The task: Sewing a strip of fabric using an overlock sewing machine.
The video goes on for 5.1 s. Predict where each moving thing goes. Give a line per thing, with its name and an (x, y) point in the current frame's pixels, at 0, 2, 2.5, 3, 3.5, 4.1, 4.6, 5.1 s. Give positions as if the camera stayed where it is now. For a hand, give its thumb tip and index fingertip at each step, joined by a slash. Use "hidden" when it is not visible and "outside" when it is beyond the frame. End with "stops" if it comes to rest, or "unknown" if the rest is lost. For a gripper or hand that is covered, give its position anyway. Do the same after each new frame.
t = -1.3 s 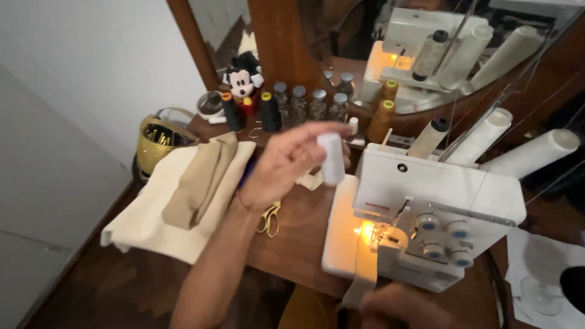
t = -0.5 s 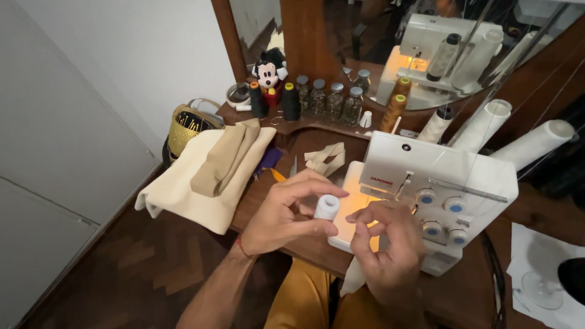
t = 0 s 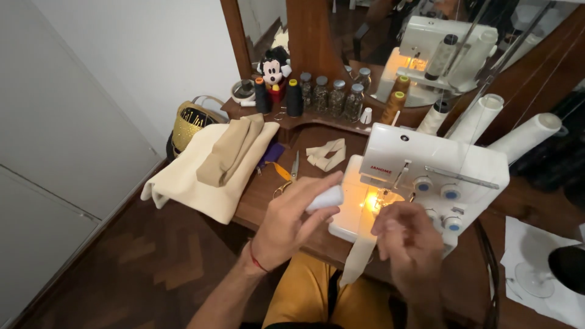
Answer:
small white thread spool: (325, 198) (344, 171) (318, 165) (330, 204) (365, 142) (397, 84) (392, 100) (392, 100)
strand of white thread: hidden (467, 167) (326, 217) (379, 245) hidden hidden hidden (406, 73)
left hand: (334, 211)/(337, 176) (336, 169)/(347, 160) (311, 168)/(315, 167) (325, 228)/(328, 210) (334, 207)/(348, 197) (400, 94)/(406, 81) (394, 77)/(411, 52) (404, 71)/(411, 69)

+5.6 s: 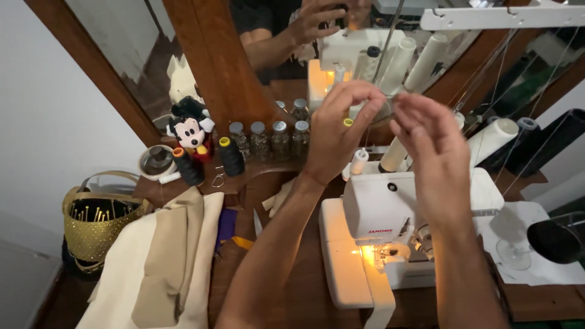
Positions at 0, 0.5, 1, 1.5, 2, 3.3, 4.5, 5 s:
strand of white thread: (388, 99) (383, 93) (386, 93) hidden hidden (485, 71) (494, 61) (486, 48)
left hand: (377, 103)/(377, 95) (378, 96)/(379, 88) (378, 93)/(380, 86) (396, 95)/(393, 86) (451, 108)/(470, 70) (471, 80)/(472, 65) (475, 66)/(462, 65) (473, 63)/(472, 51)
right hand: (422, 123)/(420, 104) (419, 93)/(403, 76) (403, 89)/(393, 84) (408, 100)/(400, 94) (446, 105)/(446, 95) (481, 82)/(504, 54) (525, 75)/(531, 64) (487, 62)/(495, 56)

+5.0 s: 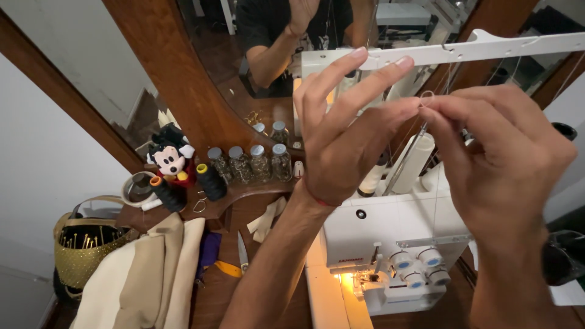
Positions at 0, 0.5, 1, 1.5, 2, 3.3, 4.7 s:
strand of white thread: (426, 97) (419, 111) (406, 106) (402, 107) (405, 107) (412, 108) hidden
left hand: (414, 112)/(412, 100) (412, 114)/(406, 105) (396, 107)/(391, 112) (400, 110)/(392, 112) (403, 114)/(396, 109) (391, 100)/(390, 95) (331, 182)/(333, 164)
right hand: (431, 109)/(437, 104) (421, 125)/(425, 107) (408, 121)/(436, 99) (412, 112)/(417, 99) (411, 104)/(422, 91) (440, 110)/(443, 111) (469, 227)/(480, 205)

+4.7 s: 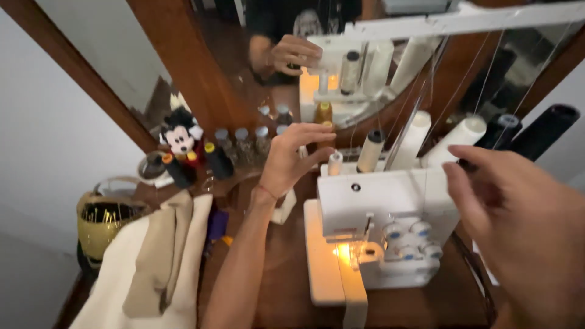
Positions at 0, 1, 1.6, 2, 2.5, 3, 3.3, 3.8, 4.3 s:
strand of white thread: hidden (357, 283) (353, 299) (350, 309) (349, 309) (344, 297) (339, 310) (334, 305) (335, 306)
left hand: (327, 144)/(329, 128) (358, 307)/(359, 302) outside outside outside outside outside (348, 324)/(349, 326) (345, 324)/(346, 328)
right hand: (446, 172)/(457, 152) (367, 288)/(363, 274) (374, 327)/(373, 317) outside outside (411, 213)/(423, 176) (383, 82)/(366, 82) (369, 51)/(355, 59) (369, 46)/(365, 55)

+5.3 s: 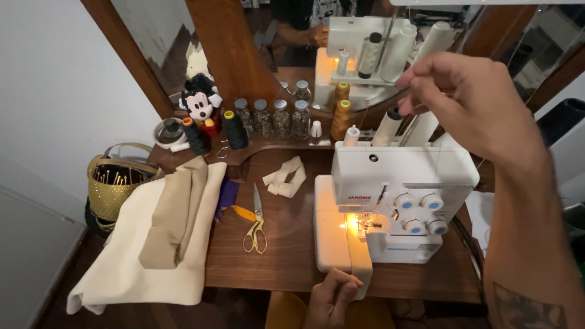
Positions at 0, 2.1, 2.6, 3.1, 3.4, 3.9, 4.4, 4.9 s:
strand of white thread: (349, 250) hidden hidden hidden (335, 298) (347, 247) (352, 266) (350, 280)

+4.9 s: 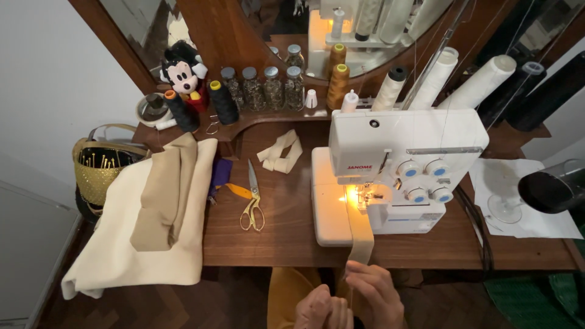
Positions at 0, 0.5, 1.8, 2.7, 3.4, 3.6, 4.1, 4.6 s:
strand of white thread: (350, 249) (350, 249) hidden (366, 227) (349, 206) (350, 216) (345, 214) (345, 217)
left hand: (320, 295)/(324, 313) (313, 313)/(314, 325) (275, 100)/(267, 105) (354, 226)/(362, 215) (345, 214)/(342, 204) (345, 222)/(344, 211) (337, 232)/(336, 225) (341, 237)/(340, 231)
right hand: (352, 285)/(353, 276) (347, 302)/(346, 301) (361, 194)/(370, 188) (364, 235)/(372, 229) (359, 212)/(356, 204) (358, 220)/(355, 214) (398, 190)/(414, 183) (398, 179)/(416, 169)

